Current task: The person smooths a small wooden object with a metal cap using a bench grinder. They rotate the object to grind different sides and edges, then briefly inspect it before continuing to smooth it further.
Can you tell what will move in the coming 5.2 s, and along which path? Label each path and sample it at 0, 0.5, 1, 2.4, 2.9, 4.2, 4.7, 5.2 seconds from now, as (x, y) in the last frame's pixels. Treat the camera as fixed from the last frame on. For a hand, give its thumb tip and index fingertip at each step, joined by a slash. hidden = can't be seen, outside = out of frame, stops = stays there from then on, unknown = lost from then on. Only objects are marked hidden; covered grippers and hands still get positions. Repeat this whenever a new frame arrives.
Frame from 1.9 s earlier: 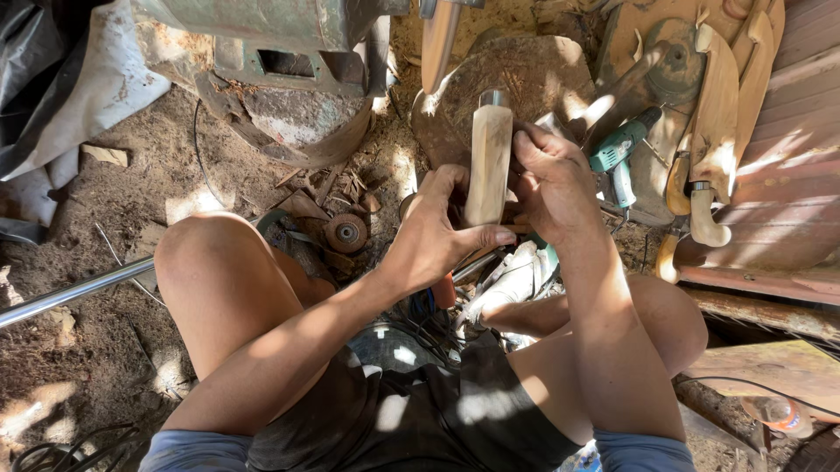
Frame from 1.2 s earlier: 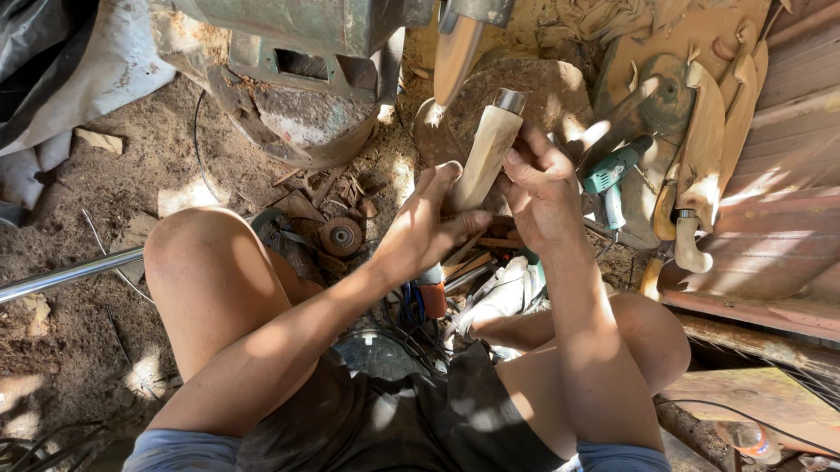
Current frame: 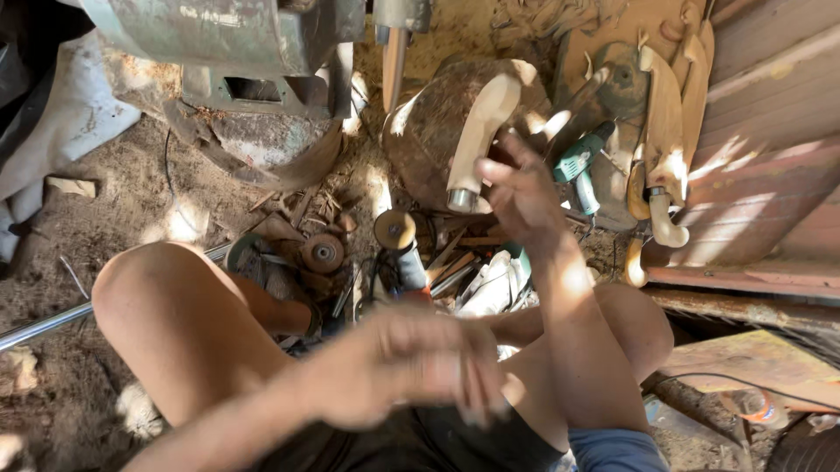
curved wooden handle with metal cap: (478, 138) (497, 147) (480, 141) (455, 62) (447, 69) (488, 83) (475, 66) (434, 72)
left hand: (454, 396)/(466, 408) outside (476, 233)/(476, 221) (452, 127)/(460, 132) (448, 113)/(450, 131) (443, 162)/(458, 166) (476, 150)/(480, 150) (441, 112)/(442, 122)
right hand: (482, 159)/(483, 117) (510, 146)/(495, 131) (487, 143)/(487, 116) (470, 65)/(466, 41) (456, 51)/(444, 34) (483, 91)/(490, 75) (486, 72)/(475, 57) (444, 52)/(437, 31)

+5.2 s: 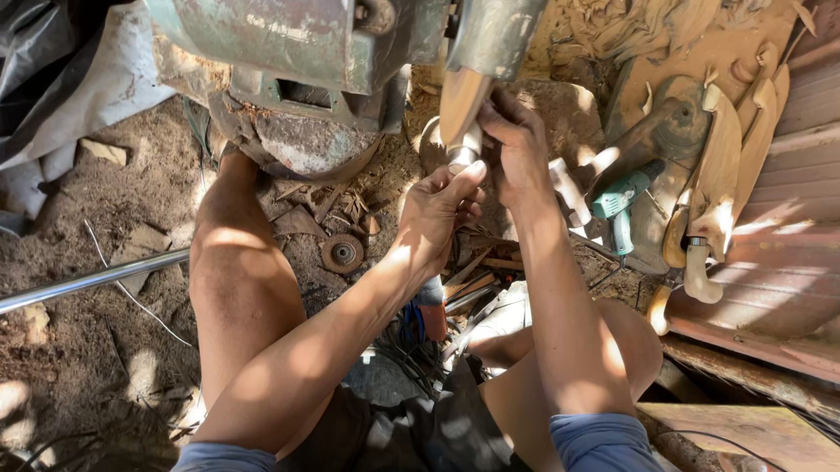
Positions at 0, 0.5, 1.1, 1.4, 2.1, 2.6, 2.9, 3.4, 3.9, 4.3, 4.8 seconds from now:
curved wooden handle with metal cap: (472, 128) (473, 137) (480, 139) (468, 147) (472, 152) (459, 156) (461, 152) (467, 152) (471, 153) (480, 131) (480, 123)
left hand: (475, 172)/(475, 180) (475, 162)/(474, 177) (481, 155)/(479, 176) (466, 168)/(468, 187) (470, 203)/(467, 221) (458, 176)/(463, 187) (460, 170)/(465, 183) (462, 162)/(466, 176) (464, 174)/(471, 182) (480, 187)/(476, 198) (479, 151)/(482, 159)
right hand: (484, 109)/(478, 83) (483, 103)/(474, 80) (492, 107)/(487, 83) (478, 118)/(473, 90) (479, 154)/(473, 121) (471, 128)/(468, 103) (476, 125)/(473, 102) (481, 120)/(477, 98) (477, 124)/(470, 101) (491, 136)/(487, 97) (486, 104)/(483, 73)

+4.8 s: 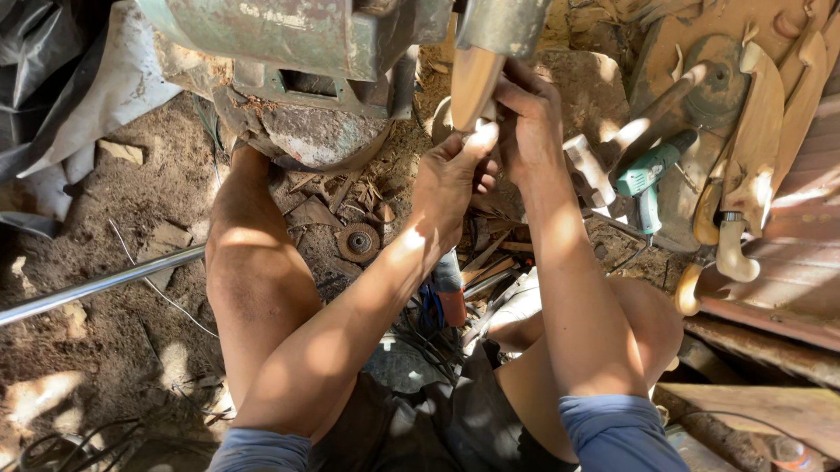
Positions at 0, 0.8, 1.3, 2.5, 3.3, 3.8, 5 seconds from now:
curved wooden handle with metal cap: (488, 108) (489, 112) (474, 121) (485, 116) (472, 127) (517, 146) (493, 108)
left hand: (488, 137)/(491, 146) (483, 139)/(489, 148) (473, 164)/(474, 178) (487, 154)/(489, 161) (474, 165)/(479, 169) (488, 203)/(485, 216) (493, 158)/(491, 177)
right hand: (494, 86)/(490, 53) (492, 83)/(491, 53) (485, 114)/(478, 85) (500, 109)/(492, 72) (487, 116)/(474, 87) (530, 142)/(524, 116) (513, 92)/(501, 93)

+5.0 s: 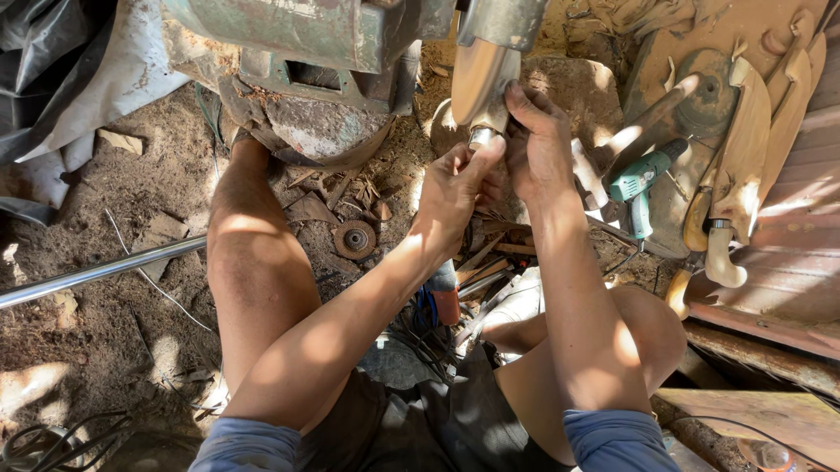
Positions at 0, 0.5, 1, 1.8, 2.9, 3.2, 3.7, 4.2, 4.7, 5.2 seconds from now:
curved wooden handle with metal cap: (497, 100) (488, 109) (487, 109) (475, 131) (487, 114) (485, 115) (472, 130) (487, 162) (525, 165) (513, 129)
left hand: (497, 149)/(494, 169) (483, 142)/(489, 149) (482, 137)/(485, 155) (476, 185)/(474, 202) (480, 140)/(485, 151) (478, 146)/(483, 154) (471, 166)/(472, 187) (477, 230)/(480, 232) (476, 235)/(486, 241) (500, 199)/(499, 195)
right hand: (518, 84)/(505, 85) (504, 84)/(495, 68) (504, 77)/(496, 66) (489, 139)/(483, 111) (504, 75)/(496, 47) (496, 81)/(495, 47) (489, 102)/(491, 64) (505, 174)/(514, 111) (552, 187)/(551, 116) (524, 152)/(545, 79)

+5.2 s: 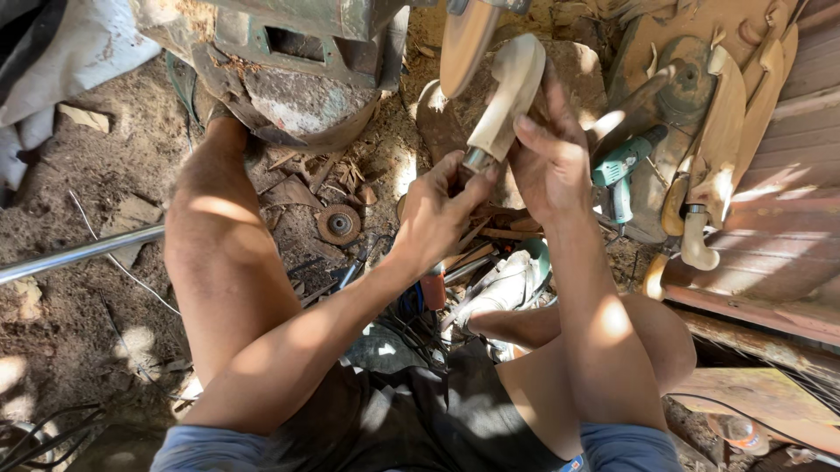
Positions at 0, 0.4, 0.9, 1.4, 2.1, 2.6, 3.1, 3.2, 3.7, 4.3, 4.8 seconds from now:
curved wooden handle with metal cap: (507, 102) (482, 87) (481, 83) (462, 103) (560, 140) (608, 187) (575, 221) (573, 194) (583, 153) (579, 149) (552, 180)
left hand: (492, 175)/(491, 172) (475, 124)/(482, 136) (473, 115)/(480, 123) (461, 150)/(464, 167) (491, 420)/(534, 399) outside/(490, 439) (498, 395)/(499, 345) (522, 382)/(523, 332) (566, 377)/(564, 340) (589, 457)/(597, 432) (554, 256)/(539, 190)
right hand: (518, 126)/(540, 51) (502, 63)/(503, 22) (491, 52)/(496, 12) (473, 98)/(480, 46) (590, 155)/(571, 98) (631, 194)/(596, 153) (607, 212)/(589, 159) (594, 215)/(597, 143) (594, 164)/(611, 88) (613, 142)/(602, 100) (587, 173)/(575, 151)

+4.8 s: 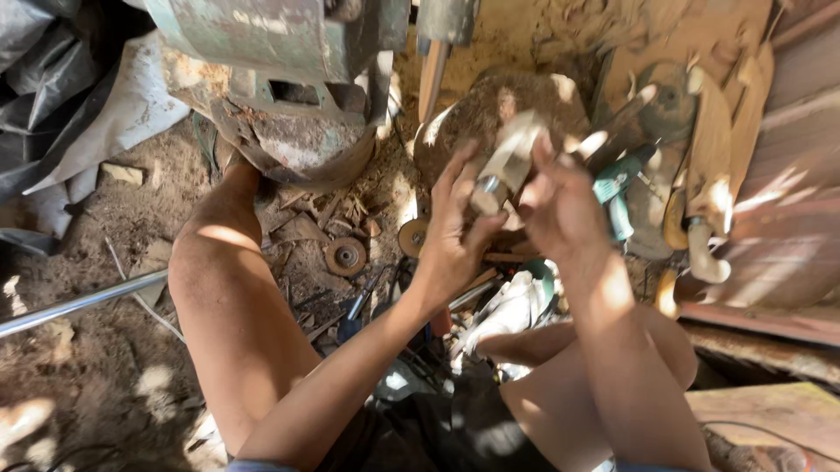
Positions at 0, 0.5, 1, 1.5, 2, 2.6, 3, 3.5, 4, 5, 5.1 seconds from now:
curved wooden handle with metal cap: (508, 160) (412, 256) (413, 276) (438, 281) (460, 286) (449, 298) (451, 301) (458, 292) (460, 291) (472, 298) (475, 298)
left hand: (511, 223)/(488, 160) (378, 230)/(402, 222) (388, 252)/(402, 245) (413, 280)/(428, 250) (443, 301)/(447, 252) (452, 301)/(451, 246) (447, 314)/(458, 254) (449, 279)/(452, 239) (434, 267)/(456, 242) (452, 276)/(469, 246) (454, 279)/(469, 247)
right hand: (544, 156)/(534, 140) (413, 322)/(410, 290) (425, 358)/(415, 307) (431, 357)/(433, 288) (447, 346)/(446, 303) (454, 334)/(445, 270) (466, 323)/(447, 284) (487, 299)/(431, 303) (486, 305)/(432, 305) (492, 317)/(444, 306) (491, 318)/(447, 303)

